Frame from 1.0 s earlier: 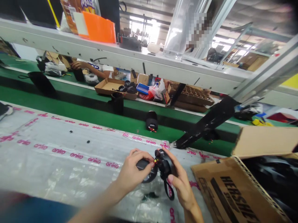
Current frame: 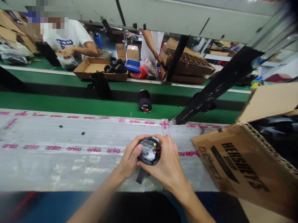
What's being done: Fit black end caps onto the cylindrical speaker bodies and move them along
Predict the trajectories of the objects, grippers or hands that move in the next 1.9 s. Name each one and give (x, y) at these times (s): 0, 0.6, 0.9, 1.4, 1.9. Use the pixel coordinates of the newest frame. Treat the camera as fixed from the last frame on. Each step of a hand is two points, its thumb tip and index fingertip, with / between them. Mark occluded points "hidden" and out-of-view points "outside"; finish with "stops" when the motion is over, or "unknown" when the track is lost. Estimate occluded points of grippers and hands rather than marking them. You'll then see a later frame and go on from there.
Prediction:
left hand: (142, 145)/(149, 138) (140, 164)/(139, 144) (142, 166)/(137, 141) (137, 145)/(145, 136) (136, 147)/(142, 141)
right hand: (138, 164)/(152, 136) (162, 148)/(159, 146) (159, 149)/(157, 144) (158, 150)/(156, 146) (156, 157)/(158, 146)

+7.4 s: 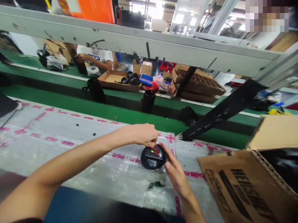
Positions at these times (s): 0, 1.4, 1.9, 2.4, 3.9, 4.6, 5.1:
black cylindrical speaker body: (153, 157) (174, 170) (168, 167) (157, 169) (164, 152) (163, 155) (160, 154)
black end cap with strap: hidden hidden hidden outside (177, 152) (178, 148) (179, 150)

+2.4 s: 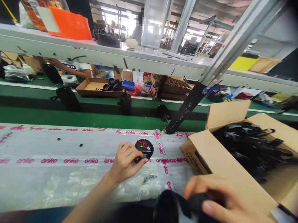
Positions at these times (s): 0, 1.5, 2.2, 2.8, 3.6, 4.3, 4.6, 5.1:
black cylindrical speaker body: (143, 151) (149, 140) (148, 143) (146, 143) (142, 144) (145, 145) (143, 145) (141, 146)
black end cap with strap: (179, 209) (162, 144) (162, 140) (163, 141) (160, 143) (159, 146) (159, 145) (153, 151)
left hand: (144, 155)/(142, 157) (151, 143)/(150, 144) (154, 144)/(153, 142) (152, 144)/(154, 145) (150, 146)/(148, 144) (152, 146)/(153, 147) (150, 147)/(151, 146) (146, 153)/(149, 150)
right hand: (195, 200)/(195, 205) (169, 141)/(159, 137) (168, 138)/(158, 135) (169, 142)/(160, 132) (163, 145)/(159, 134) (159, 148)/(157, 135) (159, 149)/(156, 134) (149, 163)/(151, 137)

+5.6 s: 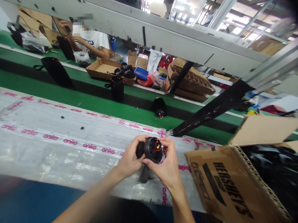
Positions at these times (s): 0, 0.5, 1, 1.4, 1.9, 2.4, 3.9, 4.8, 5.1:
black cylindrical speaker body: (143, 151) (148, 152) (150, 153) (151, 151) (152, 158) (152, 162) (149, 160) (144, 160) (142, 159)
black end cap with strap: (154, 150) (151, 148) (152, 148) (154, 146) (155, 153) (156, 159) (153, 157) (148, 155) (146, 154)
left hand: (147, 152)/(148, 143) (141, 141)/(146, 139) (138, 145)/(140, 144) (142, 143)/(144, 142) (139, 143)/(145, 140) (142, 144)/(146, 141) (141, 143)/(147, 141) (139, 144)/(149, 141) (136, 144)/(147, 137)
right hand: (143, 159)/(160, 144) (158, 154)/(159, 143) (157, 151)/(157, 145) (157, 154)/(159, 147) (157, 153)/(157, 146) (156, 153)/(160, 143) (157, 150)/(157, 144) (147, 165)/(155, 147) (155, 162)/(156, 144)

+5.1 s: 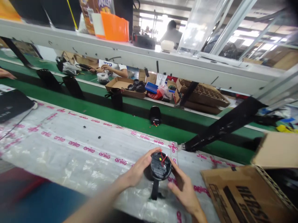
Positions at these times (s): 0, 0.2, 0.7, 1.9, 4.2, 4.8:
black cylindrical speaker body: (156, 170) (150, 167) (132, 113) (133, 109) stops
black end cap with strap: (160, 165) (157, 165) (133, 104) (132, 102) stops
black cylindrical speaker body: (155, 116) (155, 116) (153, 115) (169, 176) (168, 173) (168, 177)
left hand: (149, 156)/(159, 149) (149, 183)/(155, 150) (141, 124)/(134, 111) (169, 188)/(164, 157) (169, 156)/(169, 163) (167, 195)/(169, 156)
right hand: (167, 177)/(168, 158) (171, 140)/(169, 136) (153, 117)/(157, 116) (173, 188)/(176, 167) outside unknown

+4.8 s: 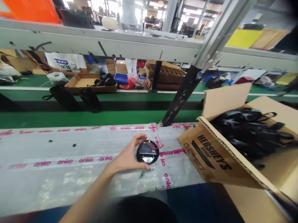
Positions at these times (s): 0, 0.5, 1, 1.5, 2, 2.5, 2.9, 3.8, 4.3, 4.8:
black cylindrical speaker body: (147, 152) (135, 146) (137, 144) (137, 144) (137, 144) (138, 146) (136, 145) (134, 147) (130, 148) (135, 149)
black end cap with strap: hidden (155, 155) (158, 144) (155, 136) (153, 136) (151, 139) (146, 141) (143, 141) (138, 144) (137, 145)
left hand: (150, 166)/(146, 136) (132, 153)/(123, 137) (146, 144)/(142, 140) (143, 141)/(144, 140) (142, 141)/(144, 139) (144, 142)/(143, 140) (140, 142)/(141, 144) (138, 143)/(139, 143) (124, 139)/(129, 136) (128, 140)/(131, 138)

